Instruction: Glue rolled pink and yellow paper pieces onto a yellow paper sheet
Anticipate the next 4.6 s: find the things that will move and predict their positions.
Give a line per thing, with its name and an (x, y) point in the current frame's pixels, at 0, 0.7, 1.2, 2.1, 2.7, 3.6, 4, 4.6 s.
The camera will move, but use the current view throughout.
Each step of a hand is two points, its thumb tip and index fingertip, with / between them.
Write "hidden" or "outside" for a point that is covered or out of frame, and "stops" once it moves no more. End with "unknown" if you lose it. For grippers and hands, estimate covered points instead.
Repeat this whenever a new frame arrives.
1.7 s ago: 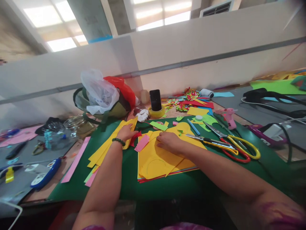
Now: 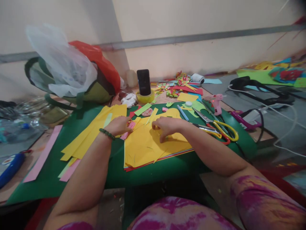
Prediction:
large yellow paper sheet: (149, 142) (153, 141) (155, 146) (153, 142) stops
bright green paper strip: (143, 109) (143, 109) (143, 109) (143, 109) (143, 99) (141, 107) stops
short pink paper pieces: (128, 130) (126, 132) (126, 132) (126, 132) (126, 132) (127, 130) (128, 127) (124, 135)
left hand: (131, 130)/(131, 123) (137, 121)/(133, 119) (138, 118)/(136, 114) (134, 112)/(133, 114) (140, 108)/(138, 109) (128, 127)/(127, 128) (127, 131)/(128, 127) (131, 125)/(128, 121)
right hand: (161, 140)/(154, 129) (164, 136)/(162, 129) (165, 146)/(160, 138) (155, 121)/(151, 122) (154, 122)/(151, 121) (151, 127)/(148, 125) stops

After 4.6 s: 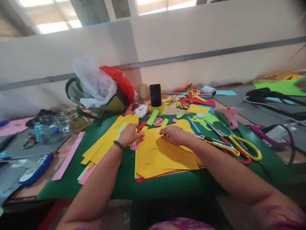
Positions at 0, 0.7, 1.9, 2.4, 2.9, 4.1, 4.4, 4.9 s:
small yellow paper piece: hidden hidden (151, 132) (149, 130) (154, 128) (157, 134) (169, 130) (176, 143)
left hand: (143, 134)/(140, 130) (149, 134)/(149, 130) (148, 134)/(148, 132) (145, 130)/(147, 123) (151, 126)/(152, 128) (161, 131)/(157, 132) (172, 138)/(169, 135) (175, 141)/(177, 142)
right hand: (162, 136)/(160, 135) (162, 137)/(160, 134) (163, 137)/(160, 135) (162, 135)/(160, 134) (159, 126)/(158, 126) (157, 127)/(157, 126) (171, 133)/(166, 127) (229, 118)/(234, 118)

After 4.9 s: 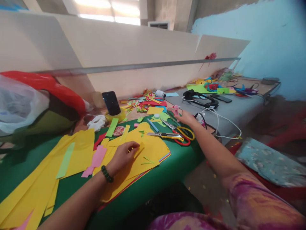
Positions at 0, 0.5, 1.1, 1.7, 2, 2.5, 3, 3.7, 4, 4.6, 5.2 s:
pink glue gun: (175, 111) (182, 106) (154, 138) (153, 140) (153, 140) (154, 140) (161, 121) (163, 121) (164, 120) (162, 121) (158, 121)
small yellow paper piece: (139, 149) (139, 150) (141, 148) (141, 149) (141, 149) (141, 149) (135, 142) (132, 140) (133, 141) (134, 141) (136, 147)
left hand: (137, 148)/(139, 148) (137, 150)/(142, 152) (137, 151)/(142, 153) (136, 151)/(142, 154) (138, 150)/(142, 153) (137, 150)/(142, 153) (131, 145)/(134, 138) (131, 141)/(131, 145) (132, 142)/(132, 145) (134, 143)/(133, 145) (136, 146)/(135, 152)
right hand: (175, 116)/(178, 115) (174, 111)/(177, 112) (153, 146)/(158, 148) (154, 148)/(153, 148) (153, 147)/(156, 150) (155, 148)/(155, 150) (157, 125)/(158, 127) (162, 125)/(168, 131) (163, 126)/(169, 130) (161, 128)/(168, 131) (142, 149)/(139, 150)

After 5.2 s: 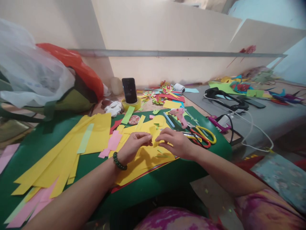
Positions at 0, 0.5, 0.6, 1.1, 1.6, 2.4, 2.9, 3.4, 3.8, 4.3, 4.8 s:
small yellow paper piece: (154, 139) (154, 136) (154, 136) (155, 134) (156, 136) (158, 140) (160, 134) (157, 131) (158, 131) (158, 131) hidden
small yellow paper piece: hidden hidden hidden hidden hidden hidden hidden (132, 131) (133, 132) (133, 127) (150, 134)
left hand: (155, 137)/(152, 143) (155, 136)/(150, 143) (155, 135)/(150, 142) (155, 137)/(154, 141) (156, 139)/(155, 143) (155, 145)/(156, 148) (142, 130)/(143, 130) (131, 131)/(130, 129) (133, 135)/(132, 133) (134, 125)/(130, 127) (150, 138)/(147, 138)
right hand: (161, 141)/(157, 142) (157, 142)/(155, 143) (157, 141)/(155, 143) (156, 134)/(160, 136) (157, 136)/(161, 136) (159, 140)/(157, 129) (162, 134)/(161, 124) (162, 130)/(159, 126) (165, 126)/(162, 124) (163, 128)/(161, 127) (156, 138)/(153, 132)

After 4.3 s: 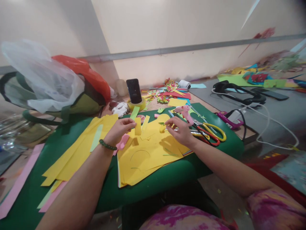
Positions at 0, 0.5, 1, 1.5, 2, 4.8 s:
pink glue gun: (184, 112) (184, 112) (184, 112) (184, 112) (184, 112) (177, 147)
small yellow paper piece: (138, 127) (154, 132) (156, 133) (156, 134) (154, 137) (156, 148)
left hand: (138, 124)/(135, 126) (154, 136)/(151, 136) (155, 137)/(153, 132) (155, 136)/(153, 130) (148, 130)/(147, 126) (152, 151)/(150, 151)
right hand: (167, 126)/(165, 126) (160, 136)/(157, 131) (160, 133)/(158, 130) (158, 135)/(161, 134) (161, 135)/(163, 134) (175, 155)/(176, 154)

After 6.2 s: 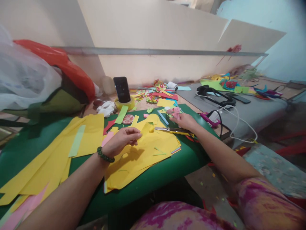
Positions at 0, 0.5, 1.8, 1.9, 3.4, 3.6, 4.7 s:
left hand: (144, 136)/(140, 136) (146, 135)/(143, 137) (147, 139)/(147, 142) (147, 139)/(147, 142) (123, 126)/(123, 128) (115, 131)/(118, 132) (130, 130)/(131, 133)
right hand: (170, 117)/(176, 122) (155, 140)/(148, 142) (148, 135)/(155, 131) (148, 135)/(155, 131) (150, 128)/(147, 119) (146, 127)/(142, 121) (137, 137)/(138, 135)

